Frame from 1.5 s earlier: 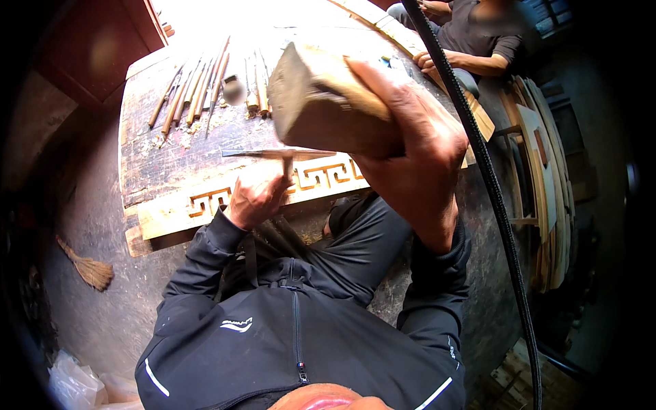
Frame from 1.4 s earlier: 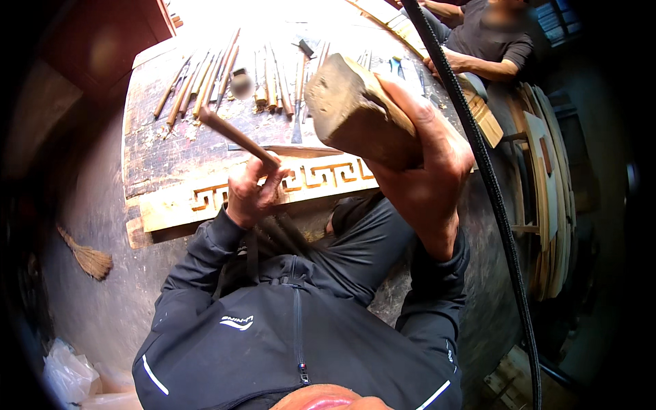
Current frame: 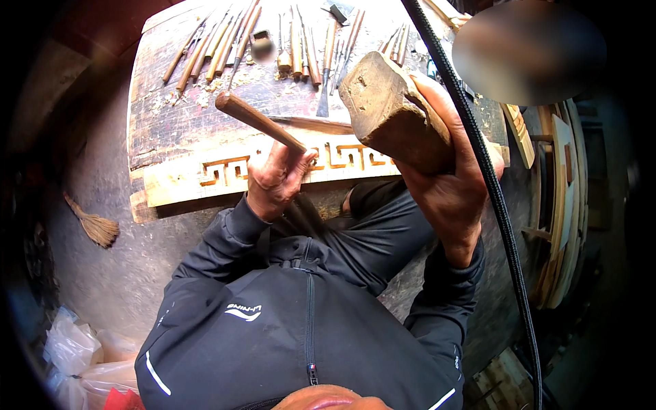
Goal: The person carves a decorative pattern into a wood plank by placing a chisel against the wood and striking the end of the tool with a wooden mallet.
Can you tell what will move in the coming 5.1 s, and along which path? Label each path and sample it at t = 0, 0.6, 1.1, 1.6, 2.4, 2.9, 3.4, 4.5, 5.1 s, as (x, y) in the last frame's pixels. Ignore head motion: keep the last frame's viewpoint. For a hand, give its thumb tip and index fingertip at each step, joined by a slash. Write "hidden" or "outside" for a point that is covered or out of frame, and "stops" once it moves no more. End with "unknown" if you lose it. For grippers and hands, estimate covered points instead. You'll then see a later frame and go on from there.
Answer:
wooden mallet: (400, 115) (386, 96) (403, 106) (417, 129) (407, 117) (399, 120) (386, 113) (450, 129) (439, 150)
long wooden-handled chisel: (285, 137) (299, 142) (301, 143) (297, 140) (290, 135) (290, 134) (268, 129) (231, 123) (222, 23)
left hand: (311, 155)/(302, 145) (318, 156)/(308, 155) (315, 155)/(306, 157) (321, 155)/(310, 157) (313, 153)/(307, 144) (314, 152)/(307, 145) (314, 156)/(311, 140) (267, 125)/(265, 123) (246, 32)/(242, 34)
right hand: (388, 146)/(423, 79) (395, 108)/(394, 32) (411, 122)/(405, 49) (420, 124)/(434, 65) (405, 136)/(434, 80) (403, 139)/(422, 82) (396, 127)/(406, 51) (458, 138)/(469, 96) (434, 152)/(454, 134)

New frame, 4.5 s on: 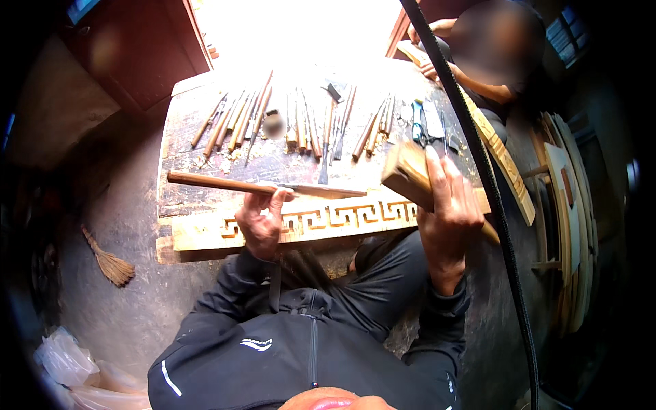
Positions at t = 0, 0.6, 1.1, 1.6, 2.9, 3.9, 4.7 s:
wooden mallet: (422, 182) (427, 205) (406, 210) (401, 217) (400, 219) (400, 218) (390, 217)
long wooden-handled chisel: (251, 188) (243, 100) (260, 173) (321, 207) (211, 114) (262, 222) (259, 221)
left hand: (280, 191)/(278, 189) (263, 110)/(259, 111) (285, 158)/(291, 156) (306, 194)/(310, 188) (241, 112)/(242, 112) (276, 204)/(281, 198) (263, 201)/(261, 195)
right hand: (432, 189)/(432, 151) (424, 207)/(439, 187) (386, 227)/(405, 188) (394, 228)/(393, 193) (399, 225)/(396, 201) (393, 221)/(394, 201) (382, 222)/(381, 203)

